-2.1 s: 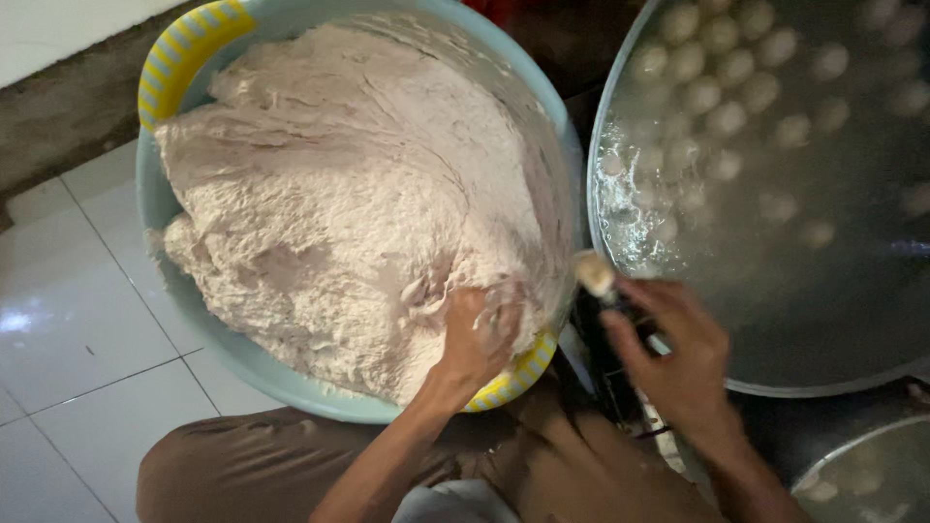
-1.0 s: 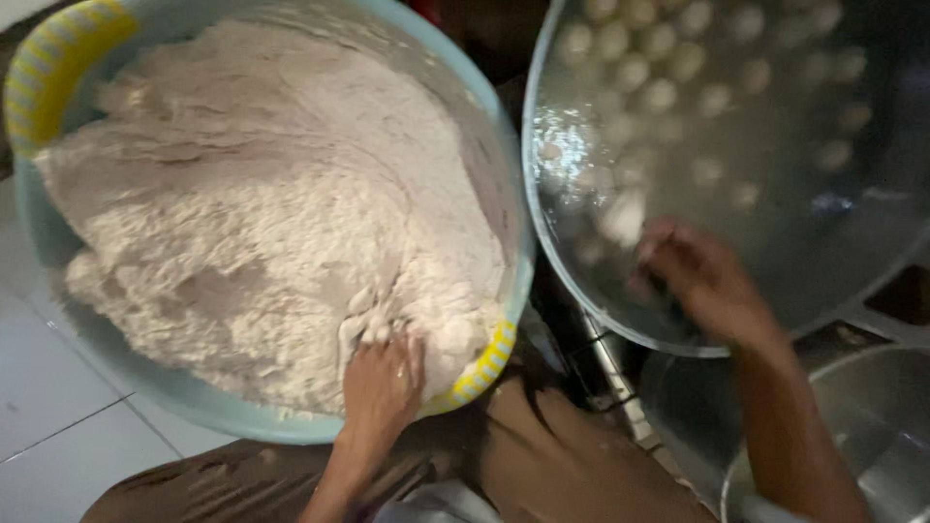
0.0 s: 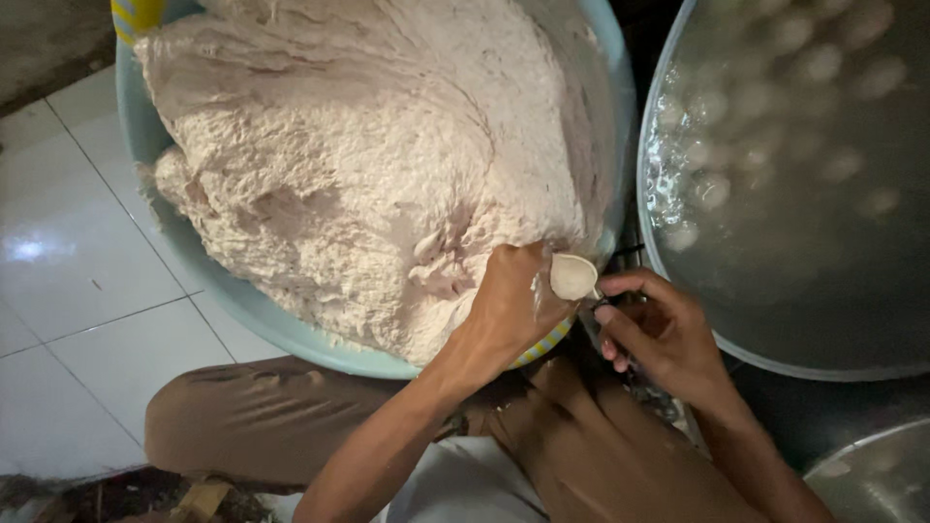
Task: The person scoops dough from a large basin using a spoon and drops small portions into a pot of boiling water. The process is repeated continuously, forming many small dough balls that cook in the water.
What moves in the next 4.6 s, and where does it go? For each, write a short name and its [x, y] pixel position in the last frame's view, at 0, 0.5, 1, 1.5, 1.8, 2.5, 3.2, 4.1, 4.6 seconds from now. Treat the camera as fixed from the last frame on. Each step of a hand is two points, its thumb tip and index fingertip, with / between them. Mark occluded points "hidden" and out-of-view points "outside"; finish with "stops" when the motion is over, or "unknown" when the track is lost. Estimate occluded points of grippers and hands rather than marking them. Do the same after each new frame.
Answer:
small scoop spoon with black handle: [613, 328] [610, 354] [859, 205] [899, 215] [850, 243] [606, 297] [663, 325] [606, 307] [604, 344]
left hand: [580, 290]/[567, 267] [540, 268]/[516, 262] [493, 159]/[493, 142] [559, 162]/[567, 161] [525, 273]/[510, 272] [579, 258]/[572, 248] [541, 248]/[533, 233] [581, 271]/[584, 251] [555, 292]/[543, 267]
right hand: [602, 315]/[598, 295] [598, 327]/[585, 320] [842, 205]/[861, 178] [874, 217]/[901, 190] [830, 245]/[846, 213] [588, 300]/[600, 275] [667, 283]/[647, 275] [595, 309]/[604, 281] [592, 318]/[579, 311]

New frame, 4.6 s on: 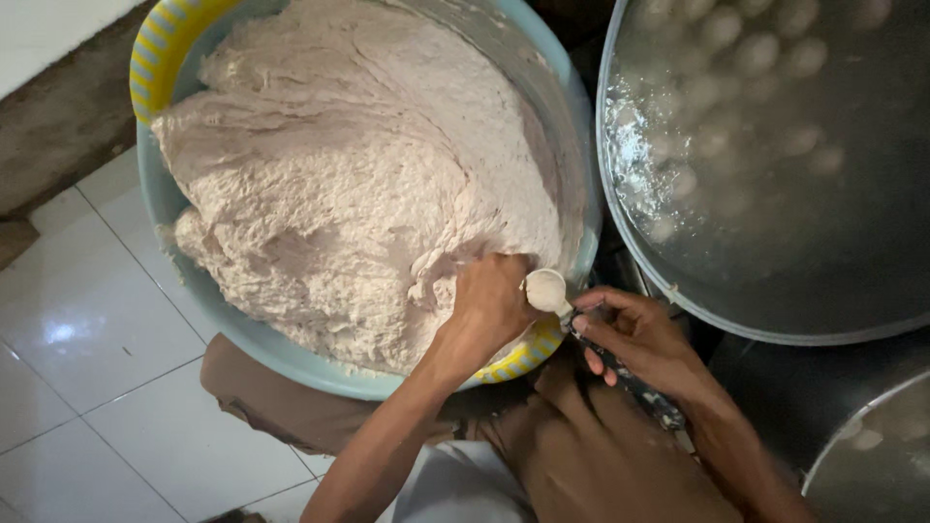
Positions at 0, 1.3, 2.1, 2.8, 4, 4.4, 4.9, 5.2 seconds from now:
small scoop spoon with black handle: [596, 347] [595, 323] [701, 280] [594, 299] [761, 178] [621, 266] [580, 311] [582, 330]
left hand: [544, 300]/[531, 277] [558, 277]/[564, 260] [496, 286]/[495, 265] [552, 277]/[555, 264] [472, 282]/[458, 276] [505, 264]/[507, 244] [543, 263]/[540, 255] [530, 287]/[521, 265]
right hand: [581, 323]/[570, 316] [581, 313]/[581, 288] [703, 261]/[693, 247] [580, 306]/[592, 274] [736, 184]/[742, 151] [615, 267]/[622, 235] [560, 300]/[557, 279] [559, 301]/[548, 293]

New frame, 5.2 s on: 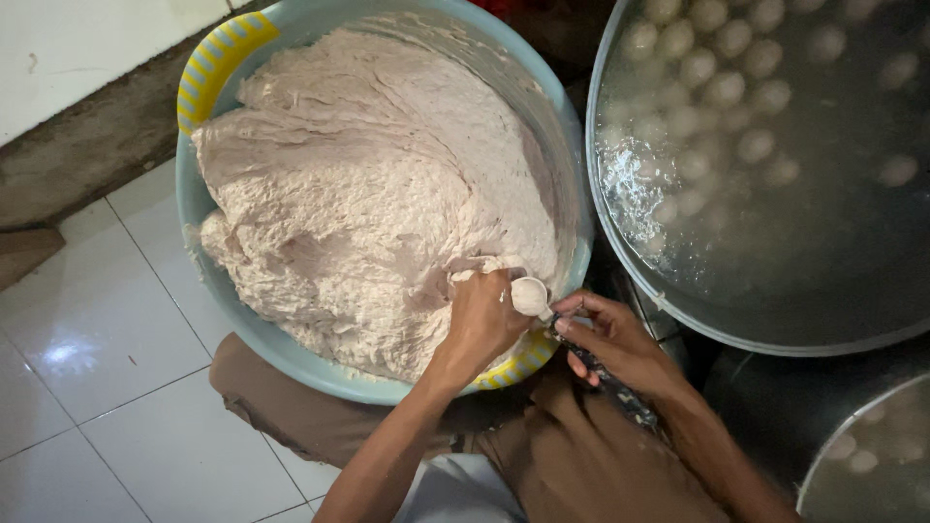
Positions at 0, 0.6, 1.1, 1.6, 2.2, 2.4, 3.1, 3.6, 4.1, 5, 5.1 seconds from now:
small scoop spoon with black handle: [583, 354] [774, 212] [692, 253] [582, 345] [594, 358] [693, 275] [618, 283] [586, 352] [596, 372] [804, 199] [796, 213]
left hand: [534, 312]/[525, 290] [479, 301]/[470, 315] [517, 284]/[519, 272] [545, 299]/[542, 287] [518, 314]/[506, 289] [485, 306]/[479, 294] [535, 281]/[532, 271] [546, 305]/[548, 287] [512, 302]/[502, 291] [436, 116]/[415, 91] [457, 108]/[450, 85]
right hand: [561, 325]/[551, 318] [762, 205]/[757, 198] [678, 258]/[688, 225] [566, 331]/[562, 311] [582, 324]/[568, 319] [689, 252]/[675, 242] [609, 289]/[618, 257] [568, 331]/[561, 314] [572, 344]/[563, 338] [791, 201]/[803, 174] [790, 217]/[797, 193]

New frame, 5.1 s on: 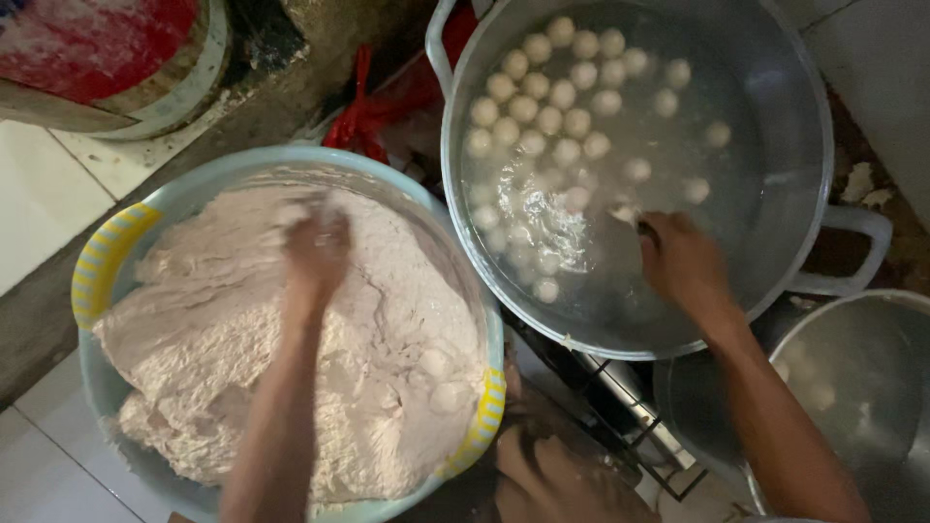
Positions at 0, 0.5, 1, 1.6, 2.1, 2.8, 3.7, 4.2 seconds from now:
small scoop spoon with black handle: [648, 231] [611, 276] [476, 370] [510, 395] [590, 235] [492, 350] [524, 373] [584, 201]
left hand: [344, 218]/[333, 200] [443, 371]/[435, 359] [447, 345]/[437, 336] [456, 369]/[437, 355] [414, 362]/[405, 356] [451, 343]/[448, 341] [425, 363]/[413, 352] [418, 374]/[404, 359]
right hand: [644, 235]/[643, 214] [596, 280]/[597, 248] [469, 375]/[468, 346] [483, 369]/[478, 371] [573, 228]/[568, 229] [481, 357]/[479, 328] [508, 349]/[497, 347] [578, 205]/[579, 184]

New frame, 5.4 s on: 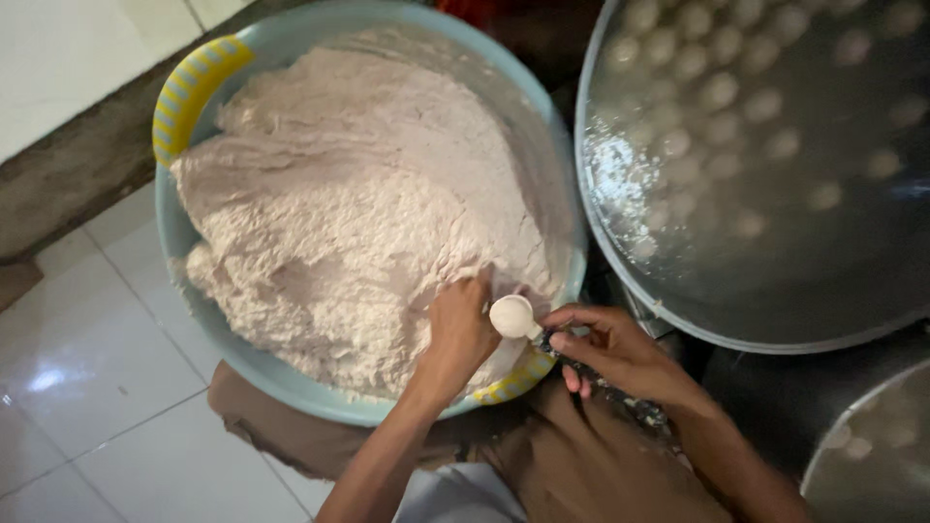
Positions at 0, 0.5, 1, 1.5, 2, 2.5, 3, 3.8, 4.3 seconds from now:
small scoop spoon with black handle: [575, 363] [697, 131] [575, 300] [576, 354] [658, 295] [734, 214] [570, 322] [621, 330] [671, 230]
left hand: [503, 311]/[487, 284] [482, 323]/[467, 307] [532, 282]/[521, 283] [523, 314]/[514, 294] [476, 310]/[469, 290] [477, 316]/[471, 304] [546, 292]/[535, 288] [489, 305]/[481, 296] [478, 328]/[469, 314]
right hand: [560, 337]/[546, 328] [678, 137]/[685, 111] [570, 304]/[575, 271] [557, 332]/[546, 322] [651, 269]/[637, 257] [717, 216]/[725, 187] [558, 330]/[559, 301] [612, 309]/[594, 296] [658, 238]/[659, 208]

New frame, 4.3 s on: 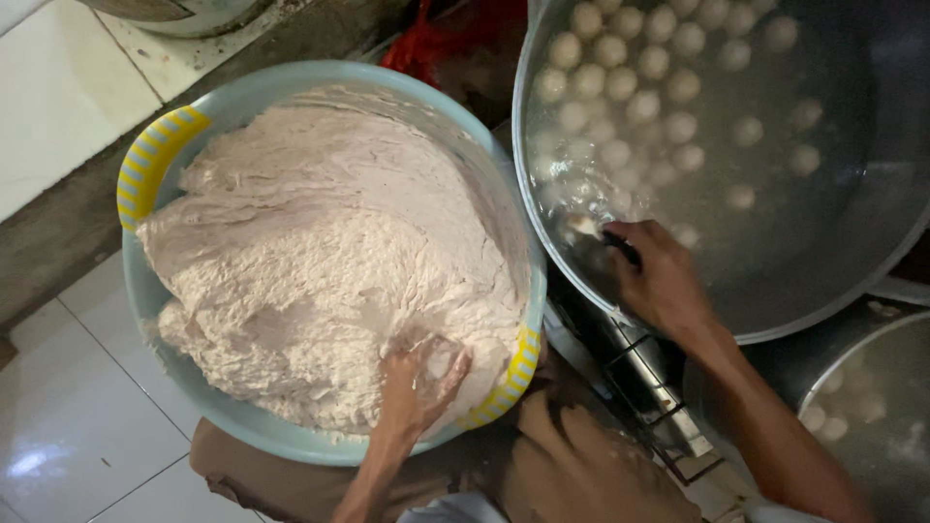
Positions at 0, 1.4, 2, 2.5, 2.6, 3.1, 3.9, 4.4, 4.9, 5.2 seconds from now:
small scoop spoon with black handle: [622, 245] [597, 310] [659, 198] [531, 338] [539, 351] [551, 392] [600, 286] [547, 353] [554, 375] [647, 260]
left hand: [452, 357]/[442, 343] [452, 339]/[440, 320] [446, 356]/[443, 326] [504, 310]/[498, 301] [500, 319]/[496, 304] [482, 344]/[469, 312] [477, 315]/[476, 306] [496, 324]/[495, 306] [477, 327]/[465, 310] [450, 335]/[443, 316]
right hand: [611, 253]/[608, 226] [586, 291]/[573, 279] [641, 208]/[645, 178] [521, 347]/[523, 320] [524, 347]/[521, 325] [527, 364]/[519, 361] [592, 290]/[594, 256] [525, 346]/[516, 325] [531, 351]/[518, 344] [648, 243]/[635, 234]

